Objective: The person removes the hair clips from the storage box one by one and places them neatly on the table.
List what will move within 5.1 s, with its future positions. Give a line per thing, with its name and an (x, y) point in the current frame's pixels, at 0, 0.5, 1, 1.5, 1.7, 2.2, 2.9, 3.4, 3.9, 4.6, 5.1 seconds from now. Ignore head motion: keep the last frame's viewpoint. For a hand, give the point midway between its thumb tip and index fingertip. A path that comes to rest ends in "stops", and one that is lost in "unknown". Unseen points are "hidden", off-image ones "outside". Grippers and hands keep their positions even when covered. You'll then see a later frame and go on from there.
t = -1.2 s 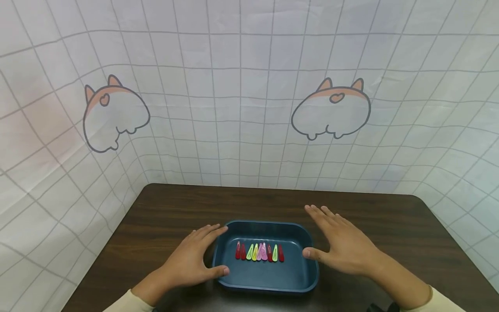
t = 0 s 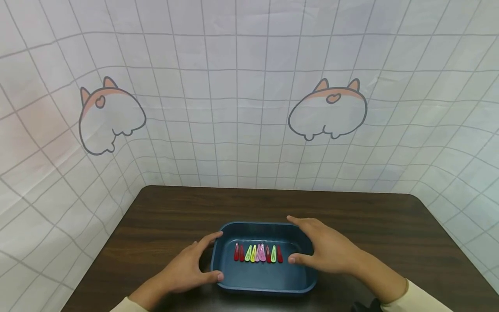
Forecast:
red hair clip: (280, 255) (280, 255) (280, 255) (280, 255) (280, 255) (280, 255) (280, 255) (280, 252) (281, 253) (287, 242) (299, 236)
right hand: (285, 234) (281, 239) (275, 245) (274, 246) (275, 247) (276, 250) (277, 253) (277, 252) (278, 252) (282, 239) (293, 234)

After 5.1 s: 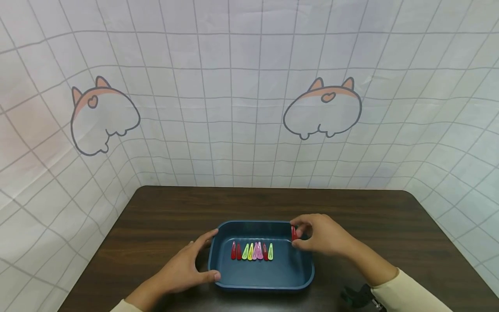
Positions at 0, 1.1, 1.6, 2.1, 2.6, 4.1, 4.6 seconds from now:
red hair clip: (294, 233) (322, 235) (328, 238) (331, 244) (330, 248) (328, 252) (328, 252)
right hand: (289, 231) (315, 232) (322, 235) (326, 240) (325, 243) (323, 242) (318, 233)

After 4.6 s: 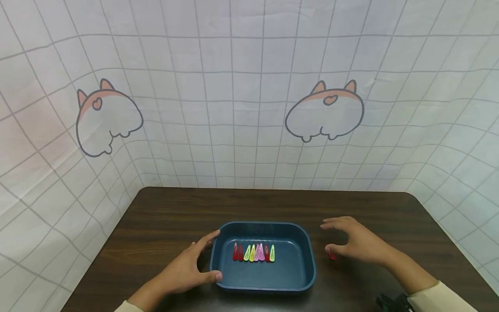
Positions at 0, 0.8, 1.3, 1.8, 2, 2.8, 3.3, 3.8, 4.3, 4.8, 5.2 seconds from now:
right hand: (320, 234) (300, 232) (289, 235) (282, 237) (279, 239) (270, 244) (268, 247) (270, 251) stops

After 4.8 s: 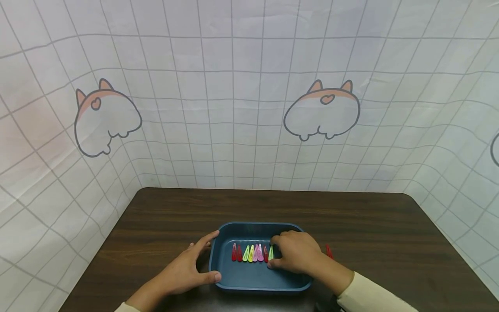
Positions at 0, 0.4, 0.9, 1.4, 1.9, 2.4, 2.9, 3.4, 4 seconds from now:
light green hair clip: (271, 253) (271, 253) (271, 250) (276, 243) (281, 240) (290, 239) (300, 238) (309, 239) (322, 240)
right hand: (269, 252) (268, 252) (269, 247) (272, 241) (278, 238) (286, 236) (295, 236) (305, 237) (316, 236)

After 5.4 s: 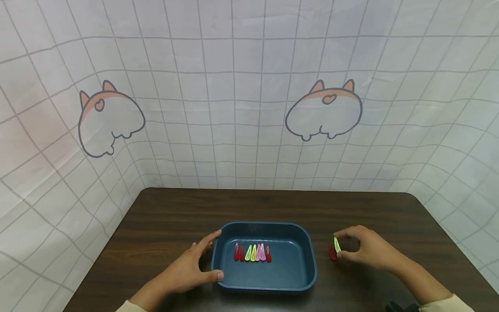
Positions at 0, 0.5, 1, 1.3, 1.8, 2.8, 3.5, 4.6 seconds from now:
right hand: (331, 243) (330, 245) (330, 247) (330, 248) (329, 248) (314, 231) (297, 232) (281, 236)

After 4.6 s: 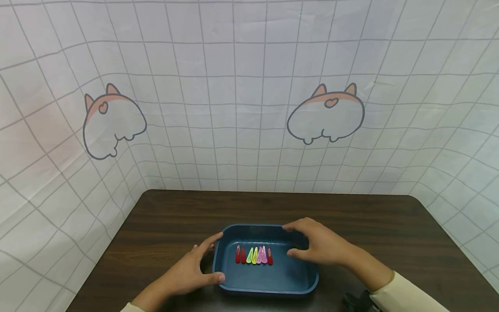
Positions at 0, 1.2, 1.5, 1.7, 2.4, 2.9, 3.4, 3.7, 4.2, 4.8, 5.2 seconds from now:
red hair clip: (270, 257) (270, 257) (270, 257) (270, 257) (270, 257) (270, 257) (270, 257) (269, 256) (272, 255) (274, 252) (278, 250)
right hand: (283, 238) (270, 246) (267, 247) (267, 248) (267, 251) (266, 252) (267, 254) (267, 254) (269, 255) (271, 251) (274, 248)

